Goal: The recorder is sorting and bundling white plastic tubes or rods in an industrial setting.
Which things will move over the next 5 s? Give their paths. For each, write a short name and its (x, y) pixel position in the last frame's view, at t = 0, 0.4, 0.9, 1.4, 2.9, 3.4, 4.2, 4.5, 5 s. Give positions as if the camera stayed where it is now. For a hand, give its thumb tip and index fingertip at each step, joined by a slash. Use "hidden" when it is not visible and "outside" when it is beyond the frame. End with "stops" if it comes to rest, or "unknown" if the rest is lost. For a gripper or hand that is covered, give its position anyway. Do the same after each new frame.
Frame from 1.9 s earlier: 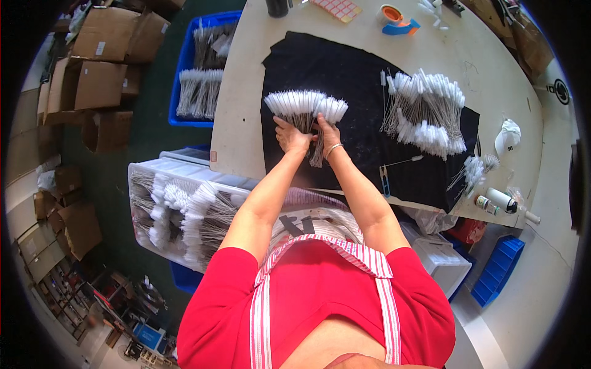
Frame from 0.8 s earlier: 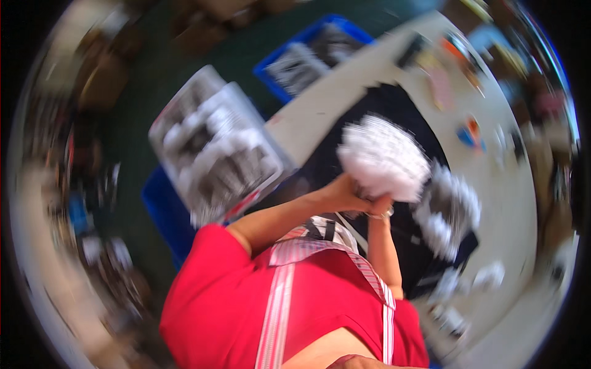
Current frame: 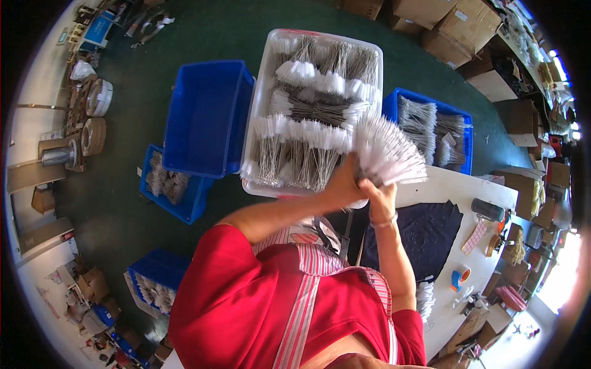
bundle of white wire brushes: (385, 155) (312, 100) (309, 110) (299, 111) (306, 117) (307, 117) (315, 119) (315, 113) (316, 103)
left hand: (376, 190)/(364, 147) (288, 114)/(300, 90) (288, 113)/(305, 90) (277, 120)/(290, 102) (285, 122)/(301, 100) (288, 123)/(302, 98) (299, 120)/(310, 104) (293, 121)/(306, 95) (332, 150)/(329, 151)
right hand: (361, 181)/(367, 162) (352, 126)/(356, 120) (327, 138)/(334, 127) (325, 139)/(330, 128) (303, 151)/(304, 145) (302, 150)/(298, 132) (305, 149)/(303, 135) (309, 145)/(309, 134) (331, 145)/(333, 141)

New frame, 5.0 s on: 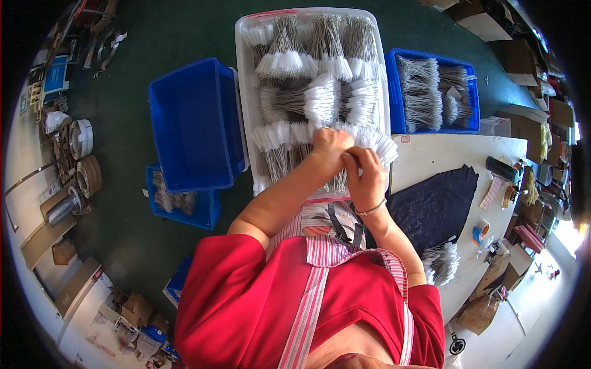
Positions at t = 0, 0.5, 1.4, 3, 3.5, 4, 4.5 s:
left hand: (346, 151)/(342, 150) (397, 187)/(394, 179) (414, 213)/(411, 205) (434, 262)/(437, 256) (443, 279)/(437, 273) (440, 261)/(438, 258) (440, 273)/(438, 271)
right hand: (348, 158)/(350, 154) (411, 202)/(413, 199) (434, 234)/(436, 229) (442, 277)/(446, 281) (435, 297)/(434, 295) (436, 275)/(434, 279) (439, 279)/(437, 279)

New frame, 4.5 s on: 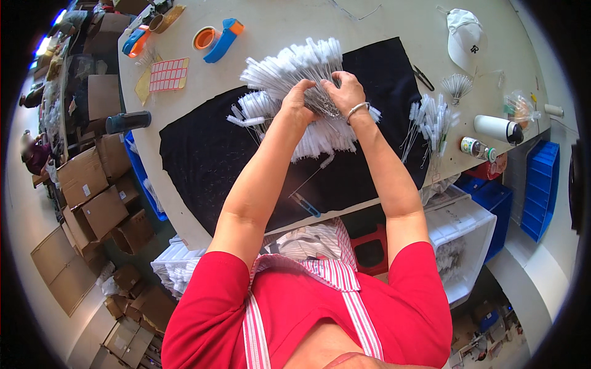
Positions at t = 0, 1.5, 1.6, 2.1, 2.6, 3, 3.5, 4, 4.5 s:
bundle of white wire brushes: (303, 78) (231, 101) (228, 105) (181, 189) (192, 236) (197, 224) (202, 237) (208, 233) (196, 248)
left hand: (313, 79)/(315, 82) (227, 93)/(233, 100) (220, 101)/(228, 108) (210, 222)/(211, 206) (223, 265)/(219, 246) (217, 243)/(218, 235) (210, 211)/(209, 210) (208, 209)/(207, 206) (222, 248)/(225, 241)
right hand: (323, 82)/(334, 74) (308, 100)/(314, 101) (310, 98)/(316, 101) (308, 99)/(329, 92) (223, 174)/(215, 176) (206, 220)/(224, 214) (191, 239)/(195, 231) (200, 230)/(207, 227) (209, 264)/(203, 255)

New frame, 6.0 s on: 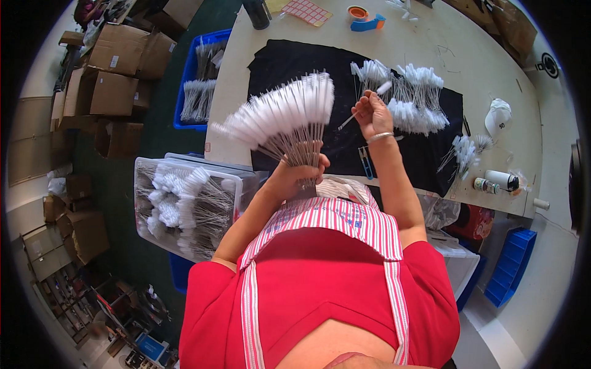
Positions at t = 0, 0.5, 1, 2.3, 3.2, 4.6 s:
bundle of white wire brushes: (288, 127) (294, 125) (293, 99) (306, 86) (320, 86) (379, 88)
left hand: (318, 171)/(322, 147) (321, 168)/(322, 147) (318, 143)/(319, 123) (330, 132)/(321, 112) (341, 136)/(335, 113) (390, 135)/(386, 117)
right hand: (364, 95)/(356, 93) (323, 128)/(324, 129) (326, 103)/(326, 105) (334, 97)/(334, 98) (346, 96)/(345, 95) (403, 112)/(388, 98)

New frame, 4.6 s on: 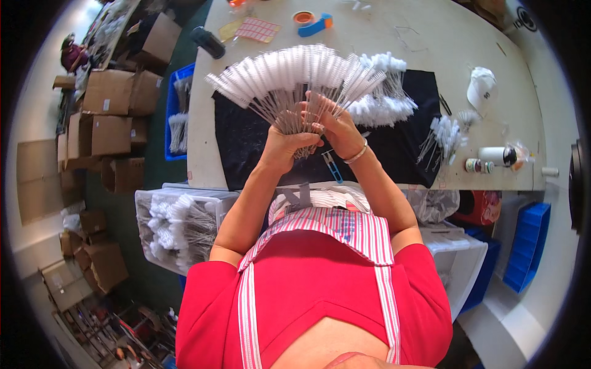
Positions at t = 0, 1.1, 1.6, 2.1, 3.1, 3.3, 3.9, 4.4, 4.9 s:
bundle of white wire brushes: (295, 92) (275, 105) (272, 118) (315, 146) (298, 156) (296, 159) (263, 147) (231, 92) (228, 98)
left hand: (316, 136)/(311, 118) (297, 139)/(286, 124) (299, 160)/(297, 144) (328, 200)/(335, 184) (317, 199)/(322, 177) (314, 201)/(316, 179) (286, 173)/(288, 166) (235, 106)/(220, 107) (238, 110)/(211, 107)
right hand: (325, 109)/(312, 99) (287, 118)/(281, 108) (282, 139)/(280, 126) (320, 90)/(285, 101) (323, 91)/(284, 97) (323, 82)/(279, 95) (322, 97)/(299, 101) (317, 147)/(306, 151) (286, 152)/(281, 157)

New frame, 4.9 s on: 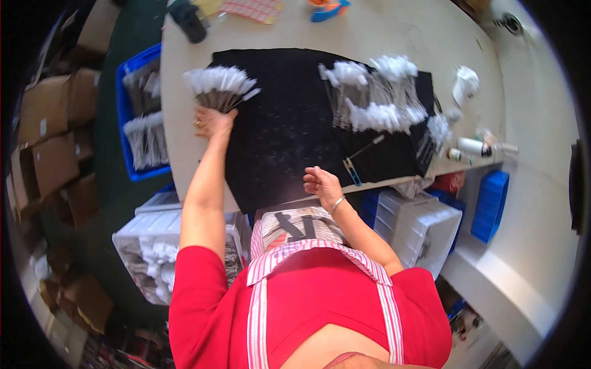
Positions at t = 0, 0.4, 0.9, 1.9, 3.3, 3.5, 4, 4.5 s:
bundle of white wire brushes: (395, 78) (395, 78) (394, 81) (392, 76) (379, 77) (377, 85) (356, 109) (303, 163)
left hand: (235, 111)/(195, 108) (252, 104)/(221, 95) (392, 88)/(381, 90) (388, 86)/(386, 85) (387, 96)/(386, 94) (388, 107)/(386, 103) (364, 137)/(373, 121) (317, 203)/(318, 186)
right hand: (317, 167)/(307, 171) (375, 127)/(376, 125) (402, 86)/(410, 89) (404, 86)/(404, 87) (409, 96)/(402, 100) (396, 98)/(390, 104) (424, 149)/(428, 148) (390, 158)/(388, 155)

